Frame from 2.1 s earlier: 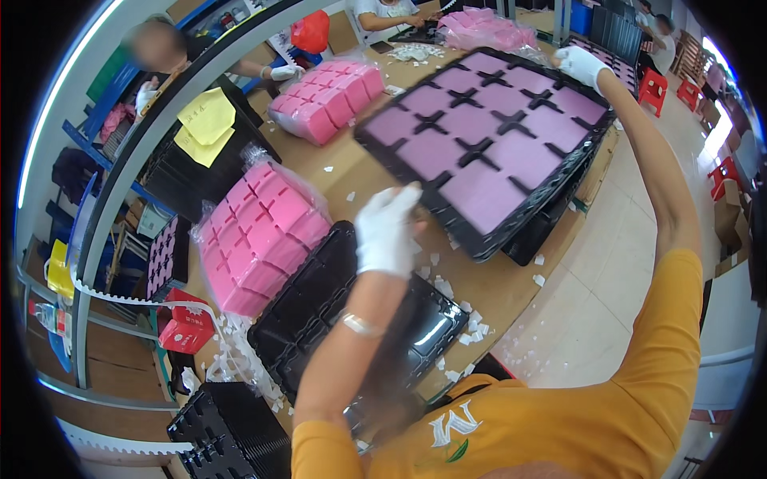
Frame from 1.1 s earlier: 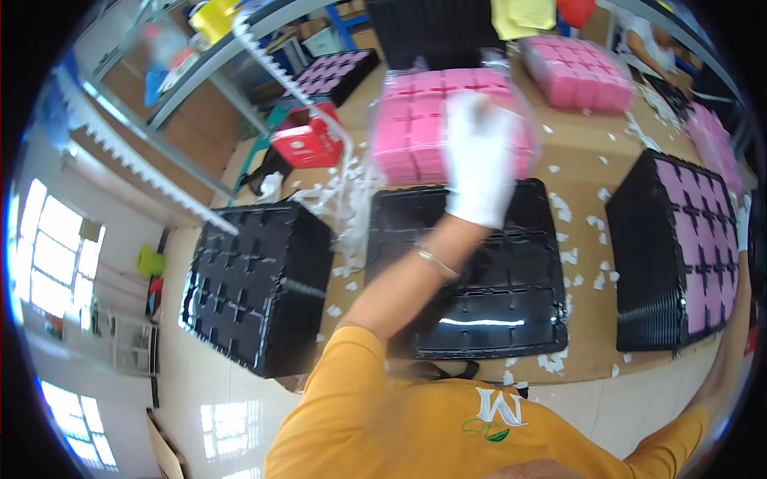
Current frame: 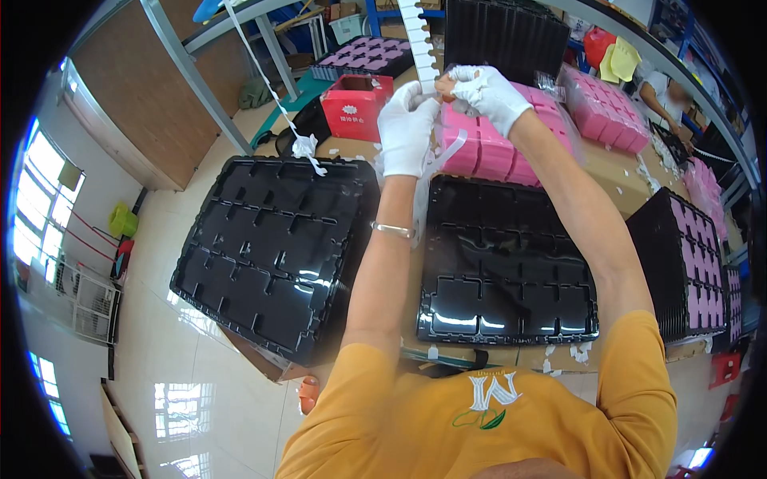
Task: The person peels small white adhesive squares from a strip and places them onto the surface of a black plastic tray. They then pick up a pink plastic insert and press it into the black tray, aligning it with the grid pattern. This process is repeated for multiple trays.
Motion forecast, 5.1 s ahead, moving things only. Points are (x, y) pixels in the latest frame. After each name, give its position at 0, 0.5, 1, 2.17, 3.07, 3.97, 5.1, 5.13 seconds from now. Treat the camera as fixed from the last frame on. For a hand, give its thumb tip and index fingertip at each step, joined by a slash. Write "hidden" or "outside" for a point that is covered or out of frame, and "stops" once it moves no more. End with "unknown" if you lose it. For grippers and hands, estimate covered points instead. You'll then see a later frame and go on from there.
white strip of adhesive squares: (423, 60) hidden hidden hidden (390, 52) (365, 37) (378, 41) (372, 41)
small white adhesive square: hidden (451, 181) (454, 205) hidden (453, 199) stops
small white adhesive square: hidden hidden hidden (454, 240) (449, 301) stops
left hand: (439, 100)/(433, 85) (374, 96)/(377, 86) (378, 97)/(382, 84) (383, 74)/(386, 77) (394, 85)/(404, 90) (368, 69)/(374, 79) (390, 79)/(376, 76) (389, 81)/(371, 76)
right hand: (433, 83)/(439, 90) (460, 170)/(463, 172) (459, 198)/(461, 195) (459, 232)/(471, 226) (397, 70)/(398, 66) (582, 215)/(583, 212) (399, 57)/(408, 62) (405, 58)/(414, 65)

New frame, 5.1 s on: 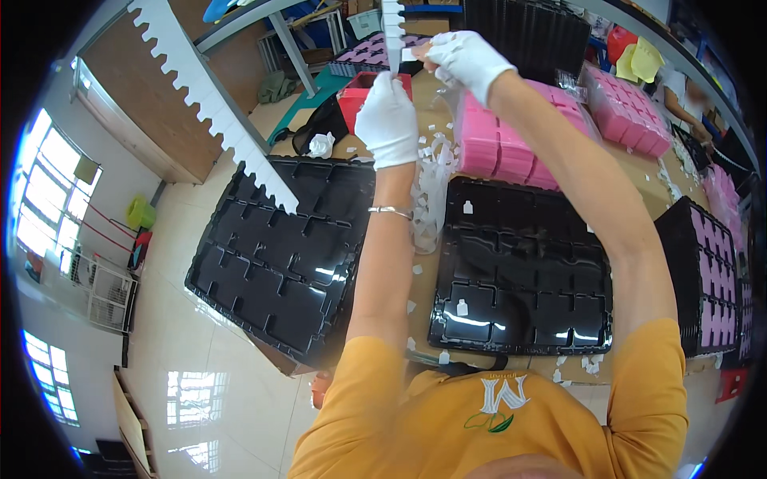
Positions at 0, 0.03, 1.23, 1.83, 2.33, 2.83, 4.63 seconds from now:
white strip of adhesive squares: (393, 42) (388, 42) (472, 74) stops
small white adhesive square: (461, 308) (461, 308) (461, 308) (461, 308) (452, 297) (443, 287) hidden
small white adhesive square: (409, 54) (410, 55) (591, 317) (575, 331) stops
left hand: (407, 81)/(392, 78) (405, 83)/(386, 78) (432, 314)/(408, 290) (439, 295)/(425, 273) (448, 315)/(437, 287) (430, 290)/(429, 277) (412, 212)/(420, 203)
right hand: (415, 59)/(424, 64) (421, 60)/(430, 67) (594, 316)/(608, 315) (596, 330)/(598, 326) (623, 310)/(619, 305) (619, 265)/(620, 254) (635, 264)/(636, 252)

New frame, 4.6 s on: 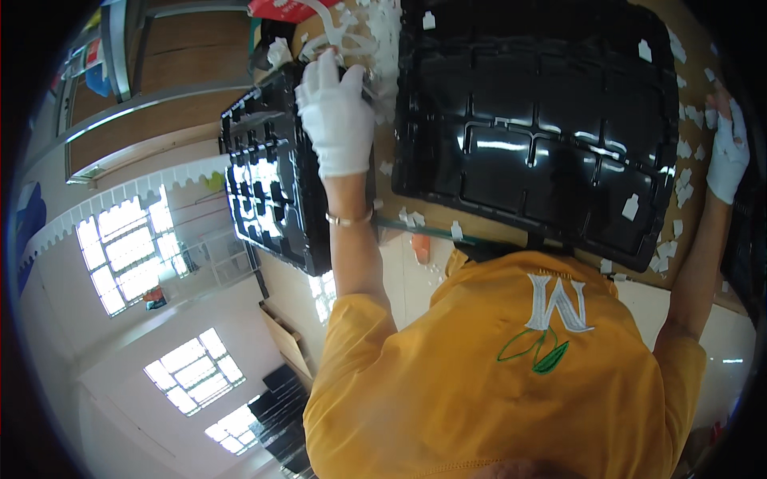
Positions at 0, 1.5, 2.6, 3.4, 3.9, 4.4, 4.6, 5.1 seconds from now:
left hand: (354, 81)/(358, 68) (417, 18)/(416, 8) (624, 37)/(621, 23) (627, 41)/(624, 34) (623, 36)/(622, 29) (671, 81)/(690, 84) (620, 180)/(632, 169) (611, 197)/(624, 188)

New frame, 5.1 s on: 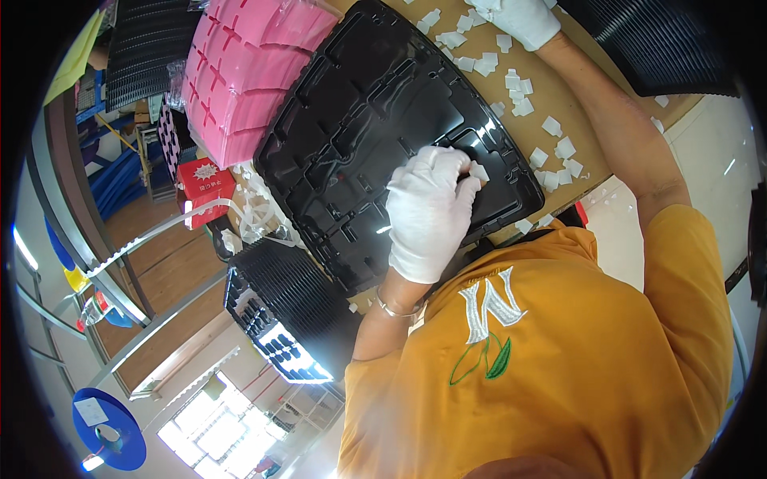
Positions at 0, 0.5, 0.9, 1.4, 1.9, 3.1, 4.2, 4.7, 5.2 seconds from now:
pink grid insert sheet: (228, 66) (228, 66) (228, 66) (228, 66) (228, 66) (221, 69) (208, 54) (196, 51) (200, 70)
left hand: (468, 177)/(468, 161) (467, 176)/(471, 172) (468, 177)/(473, 171) (432, 168)/(445, 131) (212, 150)/(200, 143) (226, 149)/(205, 152) (192, 136)/(184, 147) (177, 134)/(199, 125) (202, 158)/(200, 150)

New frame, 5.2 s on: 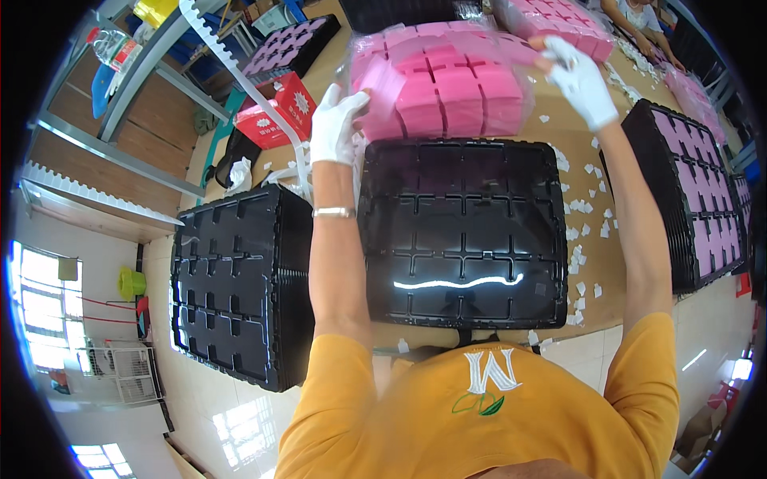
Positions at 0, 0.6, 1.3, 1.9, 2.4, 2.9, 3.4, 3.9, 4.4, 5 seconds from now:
black plastic tray: (464, 230) (464, 230) (464, 230) (464, 230) (464, 230) (464, 230) (464, 230) (464, 230) (468, 235) (522, 227)
pink grid insert sheet: (441, 54) (465, 209) (463, 237) (462, 240) (462, 241) (464, 233) (471, 234) (471, 234) (468, 235) (521, 223)
left hand: (364, 94)/(355, 85) (362, 242)/(337, 216) (363, 268)/(342, 241) (379, 295)/(360, 271) (392, 309)/(372, 277) (399, 299)/(381, 270) (394, 218)/(378, 187) (394, 184)/(380, 163) (360, 232)/(353, 229) (347, 225)/(352, 226)
right hand: (541, 64)/(535, 48) (558, 281)/(548, 260) (548, 317)/(534, 296) (539, 353)/(559, 312) (522, 337)/(545, 287) (512, 338)/(525, 281) (535, 225)/(549, 171) (519, 184)/(534, 147) (572, 217)/(576, 208) (618, 191)/(616, 190)

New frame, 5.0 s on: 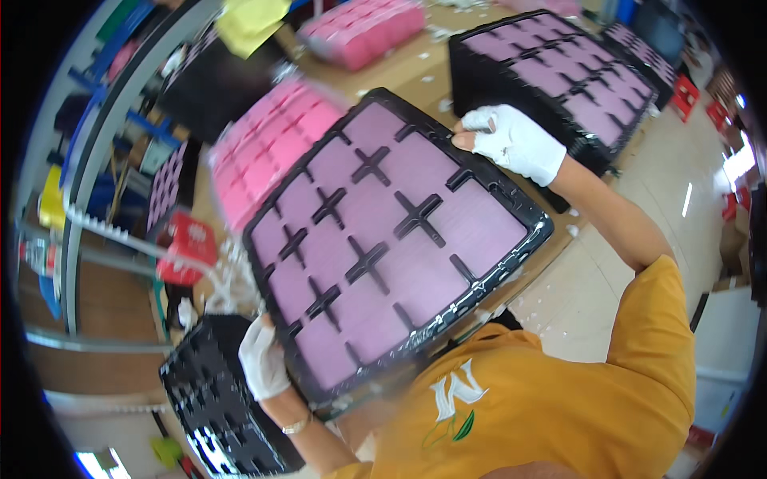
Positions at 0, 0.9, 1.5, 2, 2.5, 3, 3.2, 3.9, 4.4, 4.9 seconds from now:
black plastic tray: (383, 239) (557, 73) (564, 61) stops
pink grid insert sheet: (381, 237) (557, 72) (564, 60) stops
white strip of adhesive squares: hidden hidden hidden hidden (119, 226) (144, 276) (152, 286) (199, 275) (201, 261) (164, 322)
left hand: (265, 320)/(272, 317) (530, 93)/(515, 103) (481, 56)/(471, 46) (332, 91)/(314, 72) (145, 237)/(144, 232) (174, 313)/(179, 304) (188, 325)/(191, 318) (213, 312)/(224, 306) (221, 297)/(211, 292) (169, 345)/(165, 337)
right hand: (456, 141)/(461, 139) (596, 36)/(604, 42) (627, 81)/(623, 70) (582, 26)/(575, 8) (157, 140)/(138, 133) (90, 76)/(95, 71) (61, 142)/(64, 132) (205, 286)/(209, 273) (211, 290)/(220, 281) (211, 277)/(222, 276)

